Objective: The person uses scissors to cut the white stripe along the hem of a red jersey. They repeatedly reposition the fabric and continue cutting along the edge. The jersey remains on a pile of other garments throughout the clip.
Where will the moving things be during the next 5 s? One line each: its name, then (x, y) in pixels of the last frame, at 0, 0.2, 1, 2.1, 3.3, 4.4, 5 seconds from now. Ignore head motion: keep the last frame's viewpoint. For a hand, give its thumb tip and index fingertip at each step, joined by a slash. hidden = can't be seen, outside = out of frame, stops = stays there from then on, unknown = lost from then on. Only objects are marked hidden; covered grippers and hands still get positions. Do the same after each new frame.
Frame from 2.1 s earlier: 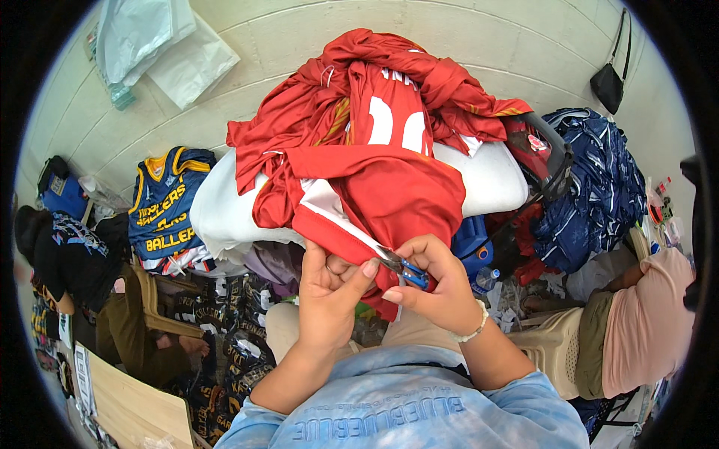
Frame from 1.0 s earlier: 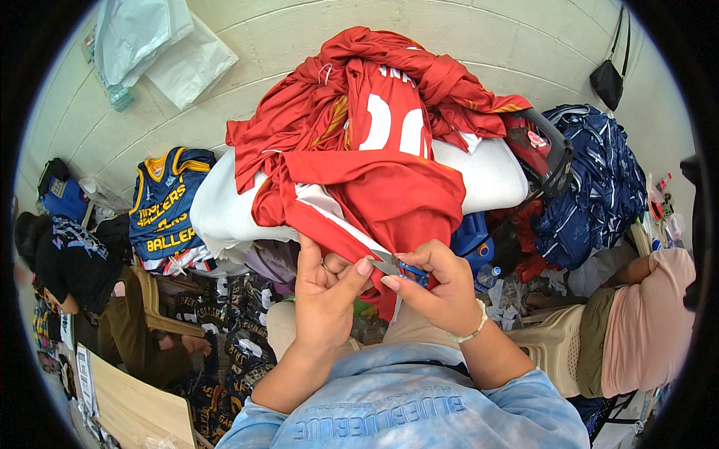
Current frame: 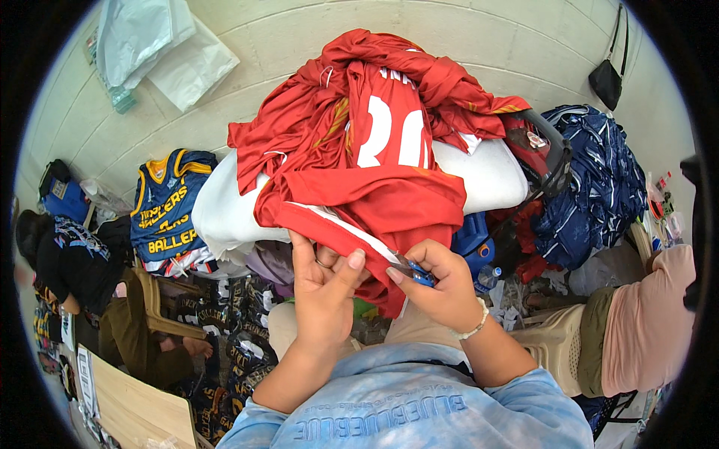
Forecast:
left hand: (359, 254)/(305, 210) (356, 255)/(306, 208) (361, 261)/(308, 214) (363, 261)/(308, 214) (362, 258)/(309, 209) (357, 255)/(355, 236) (353, 257)/(349, 235)

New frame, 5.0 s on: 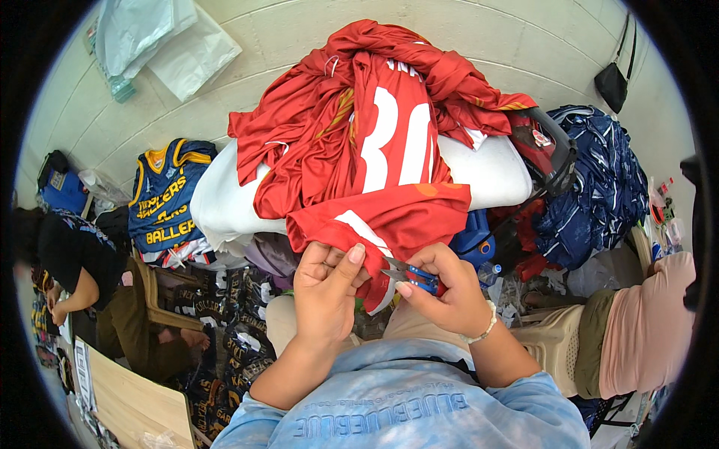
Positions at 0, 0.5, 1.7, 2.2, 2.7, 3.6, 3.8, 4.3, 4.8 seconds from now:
left hand: (355, 252)/(352, 229) (368, 261)/(359, 236) (376, 263)/(359, 226) (360, 247)/(348, 216) (368, 258)/(356, 220) (374, 267)/(363, 230) (377, 267)/(365, 229) (355, 247)/(331, 207) (367, 253)/(341, 209)
right hand: (399, 290)/(415, 269) (397, 285)/(414, 263) (393, 278)/(407, 270) (402, 281)/(415, 267) (390, 281)/(404, 259) (394, 281)/(408, 264) (396, 277)/(410, 264) (397, 280)/(408, 270) (397, 285)/(412, 264)

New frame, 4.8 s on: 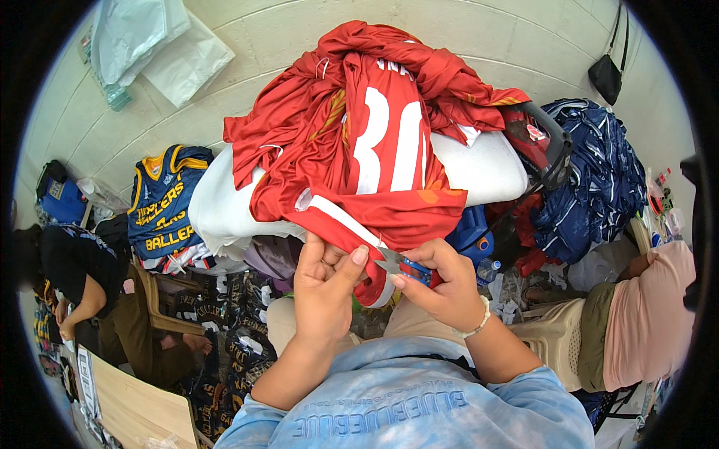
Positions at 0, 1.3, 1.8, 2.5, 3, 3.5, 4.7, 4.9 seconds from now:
left hand: (362, 252)/(335, 209) (356, 251)/(325, 208) (359, 256)/(328, 209) (365, 258)/(333, 211) (368, 256)/(325, 209) (355, 252)/(321, 209) (362, 254)/(325, 209) (349, 244)/(315, 206)
right hand: (393, 283)/(407, 261) (390, 279)/(403, 266) (389, 277)/(405, 256) (387, 273)/(402, 257) (387, 277)/(398, 264) (388, 277)/(401, 258) (385, 269)/(397, 264) (386, 279)/(401, 272)

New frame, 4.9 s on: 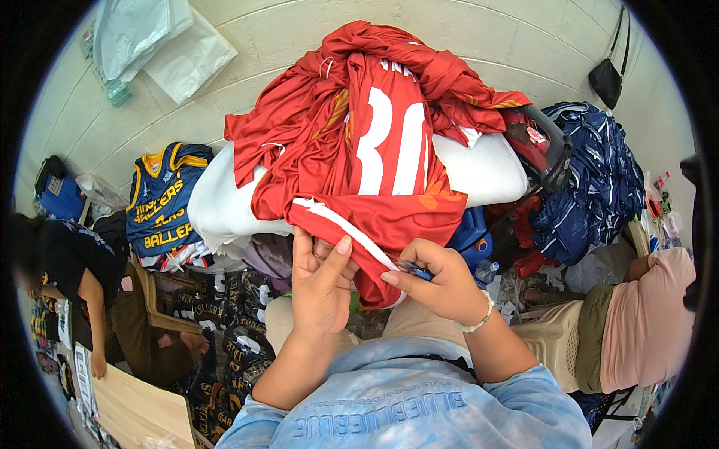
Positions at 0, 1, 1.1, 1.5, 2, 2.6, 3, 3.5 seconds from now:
blue-handled thread snip scissors: (415, 269) (405, 259) (404, 261) stops
left hand: (351, 243)/(318, 205) (357, 250)/(315, 205) (357, 249)/(315, 205) (359, 252)/(315, 207) (358, 248)/(310, 209) (354, 250)/(300, 209) (358, 252)/(302, 211) (360, 249)/(310, 210)
right hand: (388, 278)/(403, 272) (394, 275)/(405, 256) (396, 277)/(404, 255) (389, 279)/(403, 257) (387, 276)/(397, 265) (385, 280)/(402, 261) (383, 278)/(399, 262) (384, 275)/(395, 261)

